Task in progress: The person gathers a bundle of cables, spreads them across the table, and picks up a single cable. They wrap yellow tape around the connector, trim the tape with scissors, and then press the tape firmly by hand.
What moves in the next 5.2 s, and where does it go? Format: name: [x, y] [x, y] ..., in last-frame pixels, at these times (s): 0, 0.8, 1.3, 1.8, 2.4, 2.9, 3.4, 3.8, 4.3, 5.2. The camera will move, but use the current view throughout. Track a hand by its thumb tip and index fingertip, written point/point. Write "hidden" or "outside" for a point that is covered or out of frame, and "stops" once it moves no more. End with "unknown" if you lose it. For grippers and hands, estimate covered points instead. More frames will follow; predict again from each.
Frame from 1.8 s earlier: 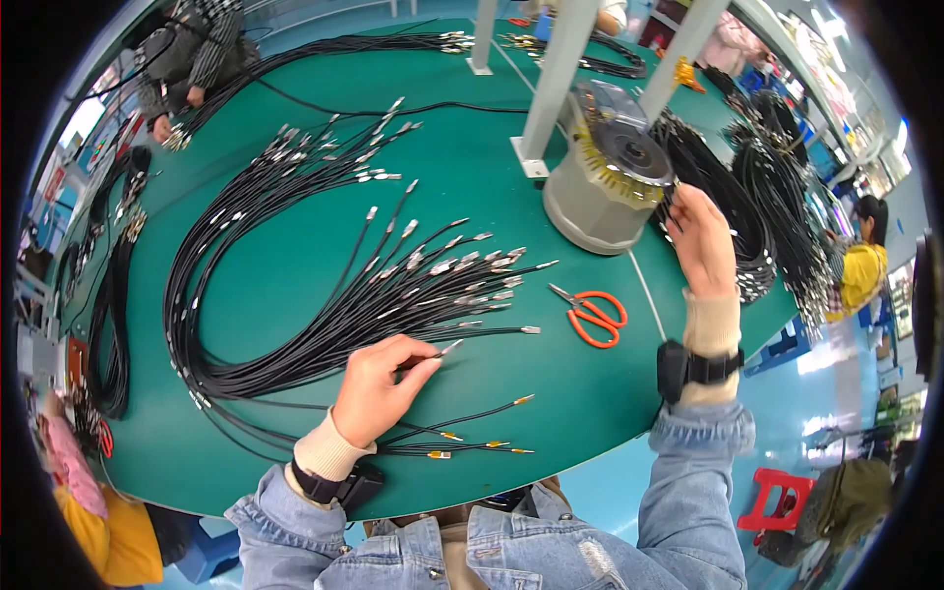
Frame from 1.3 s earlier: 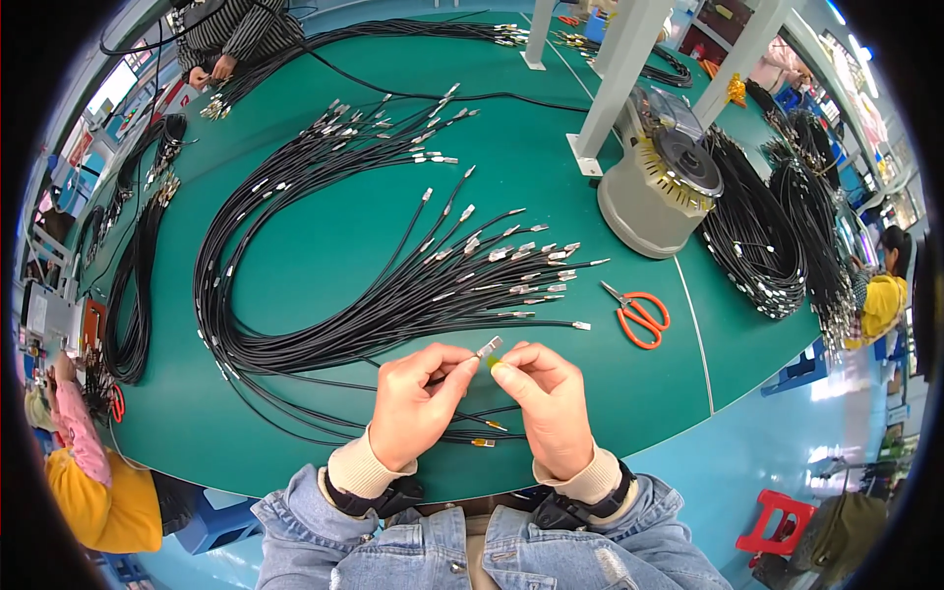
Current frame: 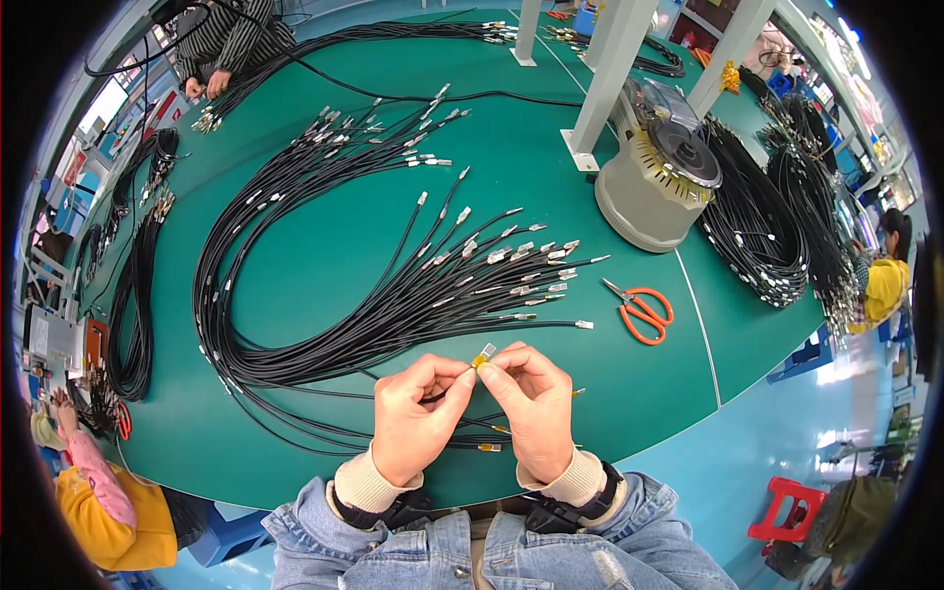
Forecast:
black cable with metal connector: [474, 367] [486, 360] [464, 367] [467, 364] [469, 369] [470, 370] [463, 368] [473, 369] [487, 388] [492, 427]
piece of yellow tape: [479, 361] [487, 360] [473, 359] [476, 360] [476, 364] [479, 366] [470, 361] [482, 363] [494, 385] [502, 430]
left hand: [470, 377]/[467, 376] [466, 375]/[479, 354] [466, 376]/[464, 356] [461, 373]/[458, 372] [461, 372]/[461, 377] [460, 371]/[464, 380] [452, 365]/[467, 385] [464, 370]/[465, 383] [479, 391]/[477, 398] [523, 440]/[534, 405]
right hand: [482, 373]/[486, 368] [484, 371]/[485, 369] [488, 375]/[482, 370] [485, 372]/[485, 373] [485, 375]/[486, 372] [487, 373]/[491, 371] [490, 362]/[497, 354] [487, 373]/[482, 370] [496, 395]/[483, 385] [594, 335]/[595, 325]

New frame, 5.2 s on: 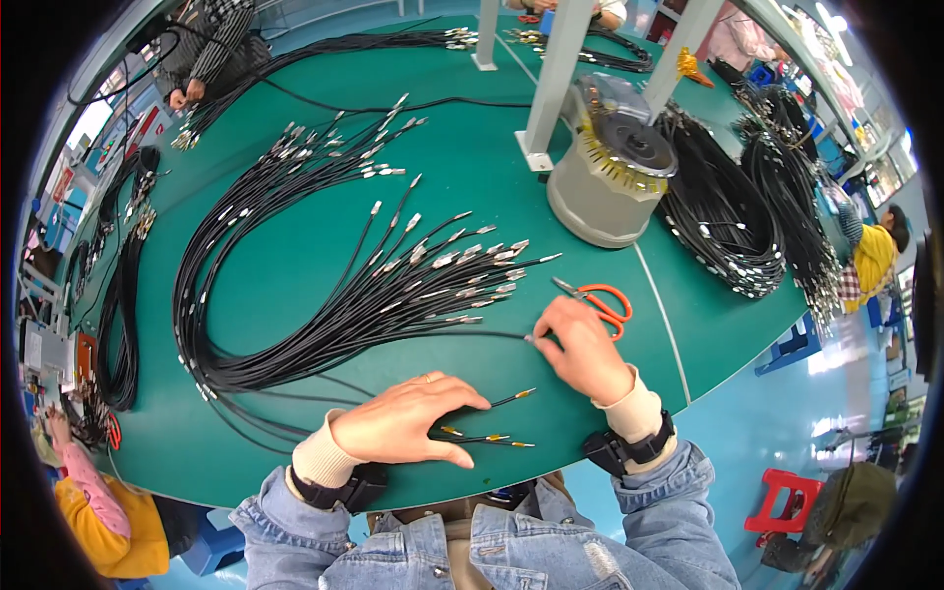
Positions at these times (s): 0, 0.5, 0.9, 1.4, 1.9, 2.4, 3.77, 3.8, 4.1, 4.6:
black cable with metal connector: [516, 336] [523, 381] [516, 378] [503, 370] [496, 375] [499, 376] [486, 377] stops
piece of yellow tape: hidden hidden [653, 183] [556, 342] [511, 367] [512, 368] [495, 370] stops
left hand: [471, 441]/[480, 406] [510, 393]/[509, 382] [501, 388]/[499, 381] [495, 381]/[490, 372] [488, 380]/[484, 374] [487, 381]/[484, 377] [478, 378]/[478, 362] [478, 378]/[479, 365] [477, 377]/[474, 375] [478, 378]/[478, 389]
right hand: [545, 334]/[545, 325] [640, 261]/[633, 255] [658, 183]/[650, 186] [563, 348]/[564, 352] [513, 378]/[510, 376] [512, 377]/[510, 377] [502, 381]/[495, 383] stops

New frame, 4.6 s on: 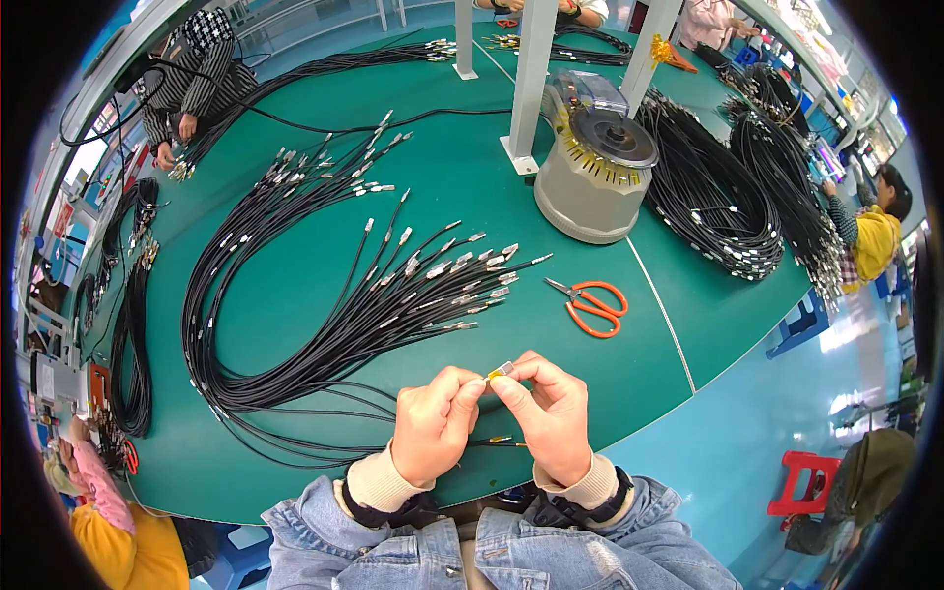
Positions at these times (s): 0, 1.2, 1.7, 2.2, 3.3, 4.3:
black cable with metal connector: [485, 379] [500, 397] [498, 471] stops
black cable with metal connector: hidden hidden hidden [461, 359] [445, 377] [448, 378]
piece of yellow tape: [494, 375] [510, 394] [526, 473] [526, 473] [526, 473] hidden
piece of yellow tape: hidden hidden hidden hidden [641, 179] [459, 378]
left hand: [478, 381]/[479, 392] [505, 400]/[514, 407] [414, 353]/[411, 344] [426, 372]/[416, 366] [444, 383]/[445, 370] [445, 386]/[440, 375]
right hand: [496, 384]/[496, 385] [524, 391]/[514, 388] [545, 383]/[539, 372] [497, 352]/[493, 346] [648, 182]/[642, 184] [463, 385]/[464, 388]

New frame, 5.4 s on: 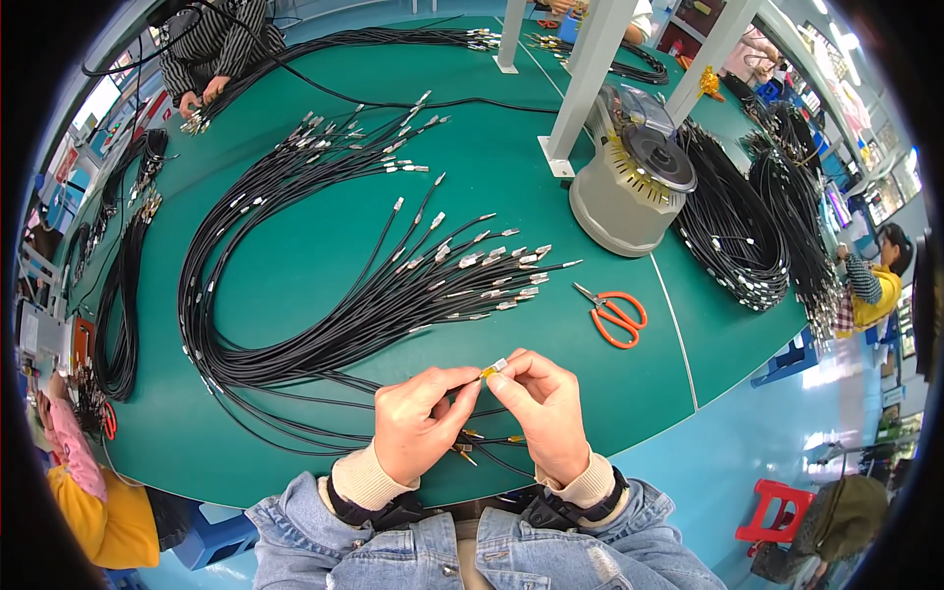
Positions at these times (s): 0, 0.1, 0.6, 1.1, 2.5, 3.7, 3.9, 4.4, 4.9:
black cable with metal connector: [478, 376] [477, 376] [479, 374] [468, 377] [461, 395] [480, 413] stops
black cable with metal connector: hidden hidden hidden hidden hidden [411, 347] [432, 361] [442, 374] [445, 376]
piece of yellow tape: [488, 372] [488, 372] [484, 377] [478, 371] [469, 391] [495, 413] stops
piece of yellow tape: hidden hidden hidden hidden hidden hidden hidden [659, 193] [476, 378]
left hand: [469, 385]/[471, 374] [470, 386]/[472, 373] [467, 382]/[478, 360] [463, 382]/[460, 371] [451, 384]/[459, 413] [409, 359]/[401, 357] [422, 368]/[416, 368] [437, 379]/[434, 373] [443, 382]/[437, 380]
right hand: [490, 380]/[493, 383] [489, 379]/[493, 384] [493, 389]/[488, 382] [487, 383]/[483, 378] [473, 395]/[466, 382] [603, 302]/[596, 301] [674, 226]/[663, 223] [671, 196]/[664, 199] [485, 383]/[489, 385]

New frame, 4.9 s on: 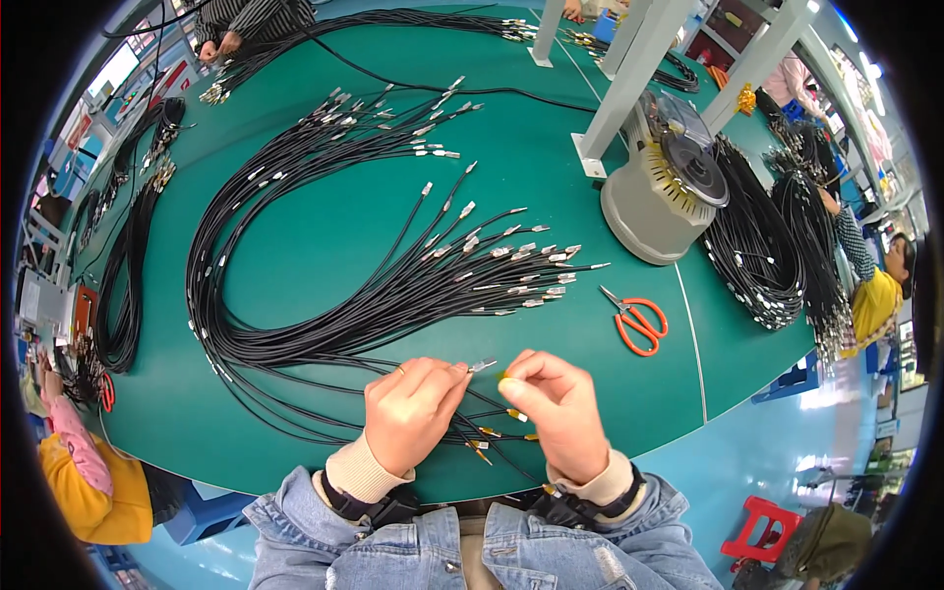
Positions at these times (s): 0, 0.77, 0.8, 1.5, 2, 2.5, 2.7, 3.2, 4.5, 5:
piece of yellow tape: [501, 376] [481, 374] [481, 374] [481, 373] [475, 373] [470, 368] [468, 367] [467, 365] [473, 383] [479, 381]
left hand: [464, 376]/[459, 375] [465, 380]/[459, 383] [465, 380]/[459, 383] [462, 382]/[463, 381] [460, 377]/[468, 356] [454, 372]/[452, 364] [453, 371]/[450, 364] [451, 373]/[449, 371] [468, 386]/[467, 385] [469, 352]/[464, 339]
right hand: [511, 382]/[514, 384] [482, 385]/[482, 385] [482, 384]/[483, 386] [480, 382]/[483, 385] [485, 392]/[481, 376] [479, 382]/[480, 379] [480, 378]/[480, 372] [470, 379]/[468, 375] [484, 385]/[478, 379] [551, 355]/[547, 353]

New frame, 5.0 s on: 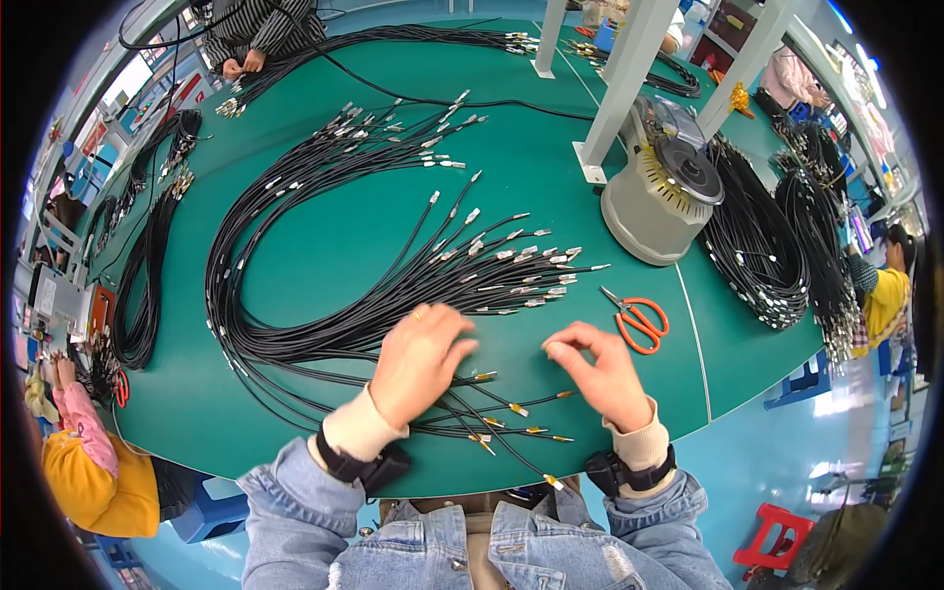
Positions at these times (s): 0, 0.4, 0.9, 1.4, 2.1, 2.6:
black cable with metal connector: hidden [483, 313] [521, 355] [518, 352] [514, 358] [512, 359]
piece of yellow tape: hidden hidden hidden [684, 194] [528, 356] [524, 356]
left hand: [472, 350]/[467, 338] [487, 320]/[482, 313] [511, 361]/[509, 354] [507, 360]/[505, 354] [506, 364]/[502, 361] [506, 367]/[502, 363]
right hand: [549, 352]/[546, 351] [588, 322]/[581, 324] [693, 216]/[683, 216] [687, 198]/[680, 204] [530, 365]/[531, 370] [525, 364]/[528, 368]

